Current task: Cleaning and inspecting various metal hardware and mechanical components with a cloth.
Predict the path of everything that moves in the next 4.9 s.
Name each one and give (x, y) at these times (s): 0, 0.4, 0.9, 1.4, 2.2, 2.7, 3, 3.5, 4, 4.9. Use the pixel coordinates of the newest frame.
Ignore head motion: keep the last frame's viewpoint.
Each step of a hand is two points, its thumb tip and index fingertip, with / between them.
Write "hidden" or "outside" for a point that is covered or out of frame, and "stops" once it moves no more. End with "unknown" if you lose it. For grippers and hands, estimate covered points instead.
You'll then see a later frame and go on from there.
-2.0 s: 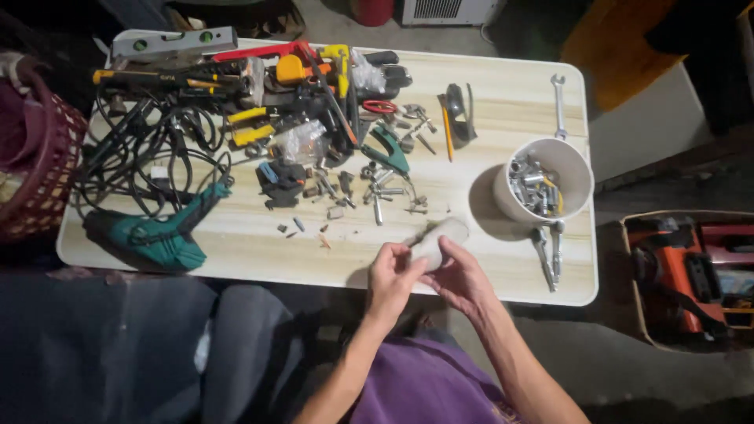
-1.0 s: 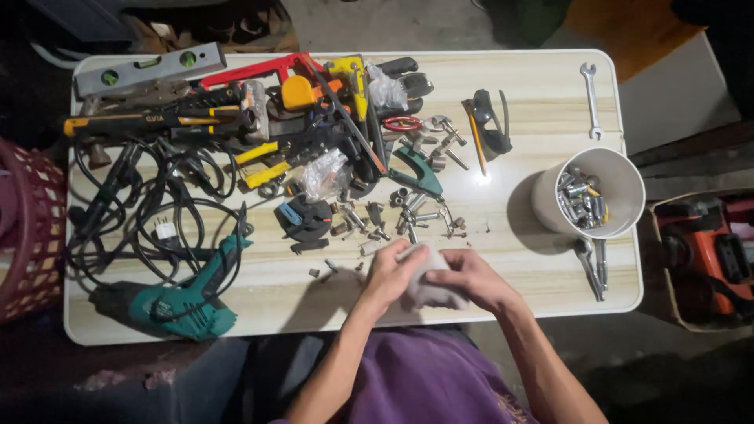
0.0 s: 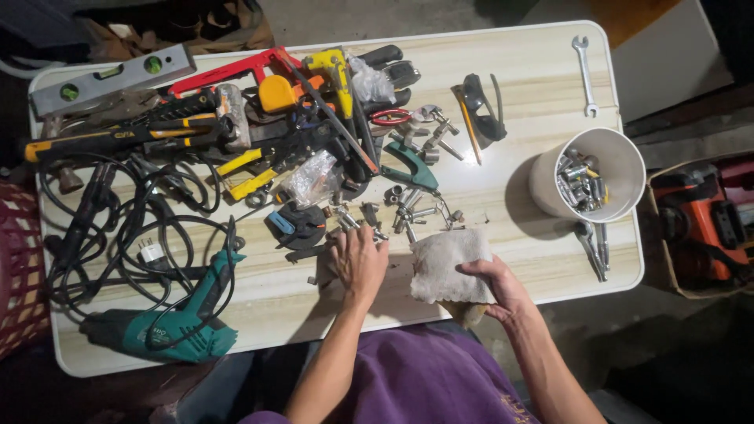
grey cleaning cloth: (450, 270) (460, 273) (495, 281) (495, 278) (503, 265) (494, 267) (498, 272) (493, 262) (504, 257) (498, 261)
small chrome socket: hidden (378, 233) hidden hidden hidden hidden (483, 239) hidden hidden hidden
left hand: (385, 242)/(369, 233) (389, 236)/(376, 227) (480, 268)/(478, 260) (501, 265)/(487, 246) (494, 260)/(488, 253) (483, 251)/(480, 241) (498, 250)/(484, 238) (469, 235)/(473, 242) (494, 244)/(486, 246) (477, 239)/(467, 230)
right hand: (466, 267)/(455, 251) (478, 271)/(463, 251) (498, 240)/(461, 231) (505, 234)/(482, 238) (497, 251)/(485, 240) (504, 235)/(491, 236) (503, 242)/(491, 242) (495, 255)/(491, 247) (506, 248)/(501, 241) (504, 258)/(496, 243)

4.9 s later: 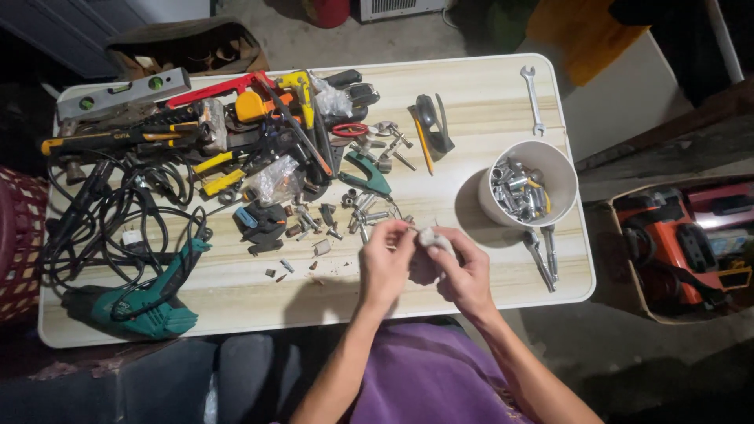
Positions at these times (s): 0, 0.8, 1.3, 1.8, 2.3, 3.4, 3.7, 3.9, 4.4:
grey cleaning cloth: (429, 253) (419, 248) (432, 253) (474, 263) (562, 272) (431, 253) (399, 256) (390, 254) (384, 250)
small chrome socket: hidden (406, 239) (411, 238) (446, 239) (526, 220) hidden hidden hidden hidden
left hand: (413, 234)/(407, 226) (402, 240)/(409, 235) (415, 248)/(406, 230) (443, 248)/(440, 233) (522, 225)/(519, 215) (358, 242)/(352, 235) (315, 244)/(310, 240) (295, 239)/(290, 233) (298, 232)/(292, 227)
right hand: (434, 251)/(428, 237) (435, 265)/(420, 236) (445, 260)/(435, 231) (491, 252)/(491, 233) (591, 263)/(592, 248) (441, 229)/(435, 217) (407, 233)/(402, 221) (397, 233)/(394, 219) (391, 230)/(390, 218)

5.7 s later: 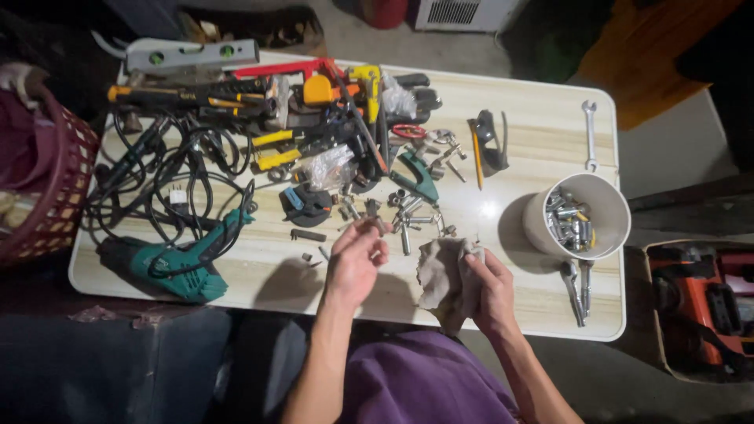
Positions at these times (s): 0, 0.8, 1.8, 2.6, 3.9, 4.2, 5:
grey cleaning cloth: (448, 278) (479, 293) (469, 293) (476, 294) (478, 298) (490, 286) (473, 291)
tarnished metal socket: (379, 228) (462, 258) (451, 272) hidden (473, 263) (463, 257) (462, 255)
left hand: (371, 230)/(375, 222) (467, 273)/(456, 259) (481, 274)/(471, 265) (476, 278)/(469, 253) (471, 274)/(475, 255) (469, 268)/(471, 246) (464, 266)/(468, 244)
right hand: (472, 258)/(462, 255) (518, 262)/(475, 245) (493, 253)/(475, 260) (501, 252)/(463, 250) (498, 248)/(466, 249) (528, 244)/(482, 229) (487, 260)/(459, 260)

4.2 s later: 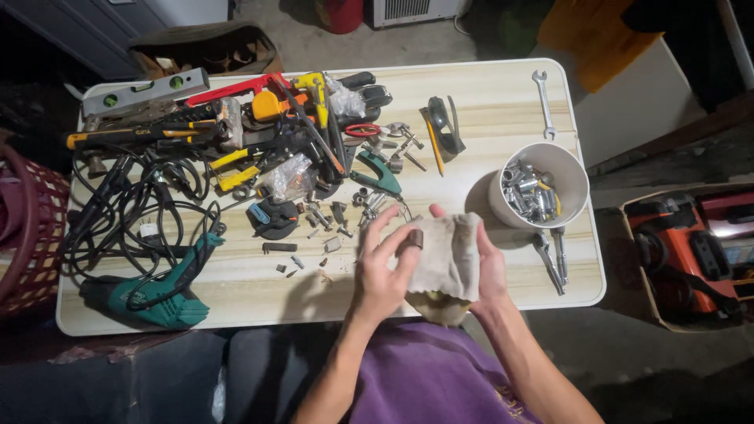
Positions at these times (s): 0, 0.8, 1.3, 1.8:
grey cleaning cloth: (445, 264) (432, 271) stops
right hand: (476, 217)/(431, 208) (443, 238)/(418, 242) (450, 236)/(428, 231) (445, 239)/(427, 243)

